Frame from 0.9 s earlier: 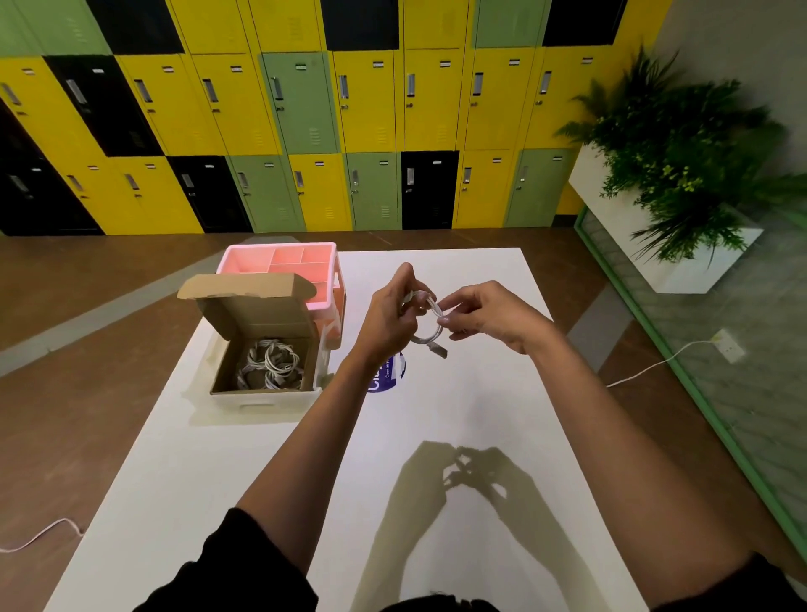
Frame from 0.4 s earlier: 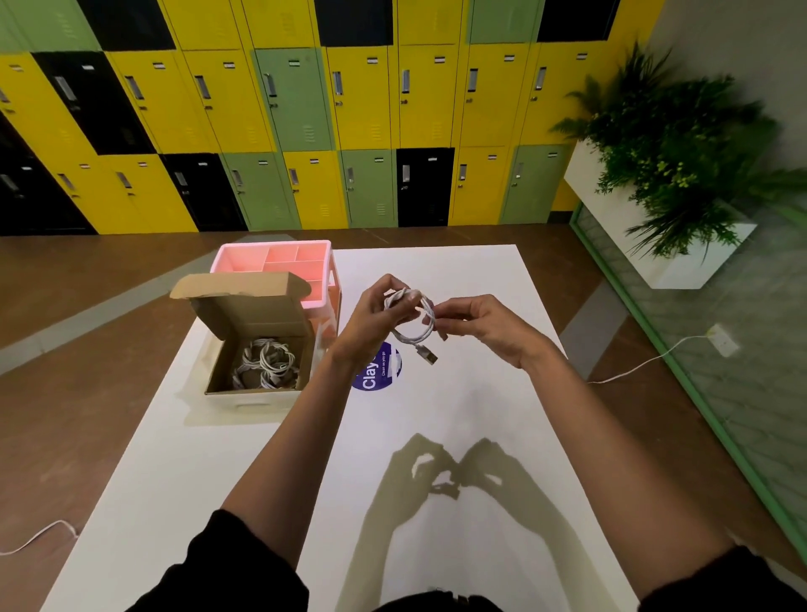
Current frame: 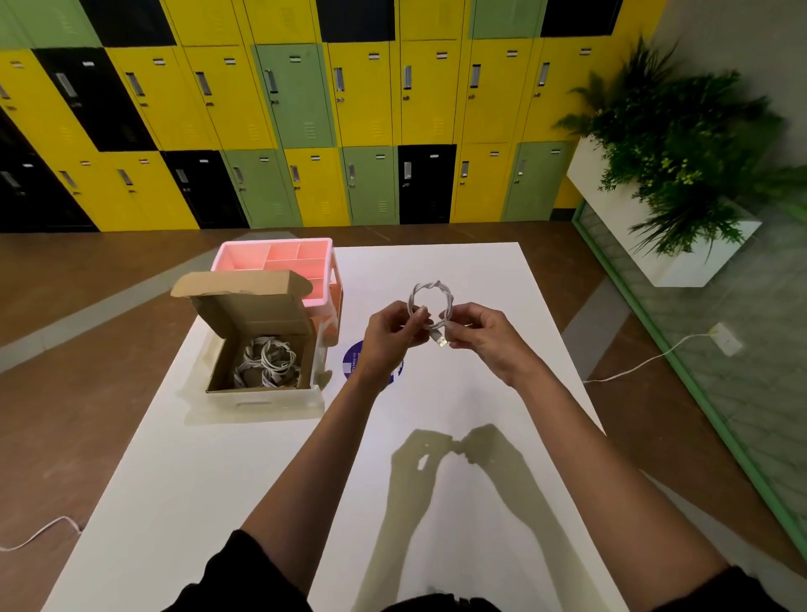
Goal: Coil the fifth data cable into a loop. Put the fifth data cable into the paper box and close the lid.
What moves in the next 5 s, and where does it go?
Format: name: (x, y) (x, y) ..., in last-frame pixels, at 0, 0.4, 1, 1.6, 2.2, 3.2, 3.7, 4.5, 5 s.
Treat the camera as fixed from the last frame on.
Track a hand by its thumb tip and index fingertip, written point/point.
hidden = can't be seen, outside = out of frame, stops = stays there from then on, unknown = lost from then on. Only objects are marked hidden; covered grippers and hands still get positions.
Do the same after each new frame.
coiled white data cable: (430, 307) (432, 321) (368, 347) (248, 348) (238, 355) (226, 359) hidden hidden hidden
brown cardboard box with lid: (257, 338) (257, 338) (257, 338) (257, 338) (257, 338) (247, 332) (244, 350) (252, 354) (254, 356)
left hand: (422, 312)/(427, 317) (422, 321)/(425, 327) (360, 350)/(356, 351) (242, 353)/(241, 355) (229, 366)/(235, 370) (191, 314)/(190, 291) (217, 383)/(212, 361) (218, 385)/(206, 382) (222, 393)/(211, 389)
right hand: (446, 327)/(439, 317) (441, 327)/(440, 331) (391, 348)/(395, 348) (280, 348)/(280, 350) (273, 354)/(270, 351) (288, 308)/(291, 267) (267, 371)/(285, 317) (274, 380)/(284, 343) (270, 389)/(285, 354)

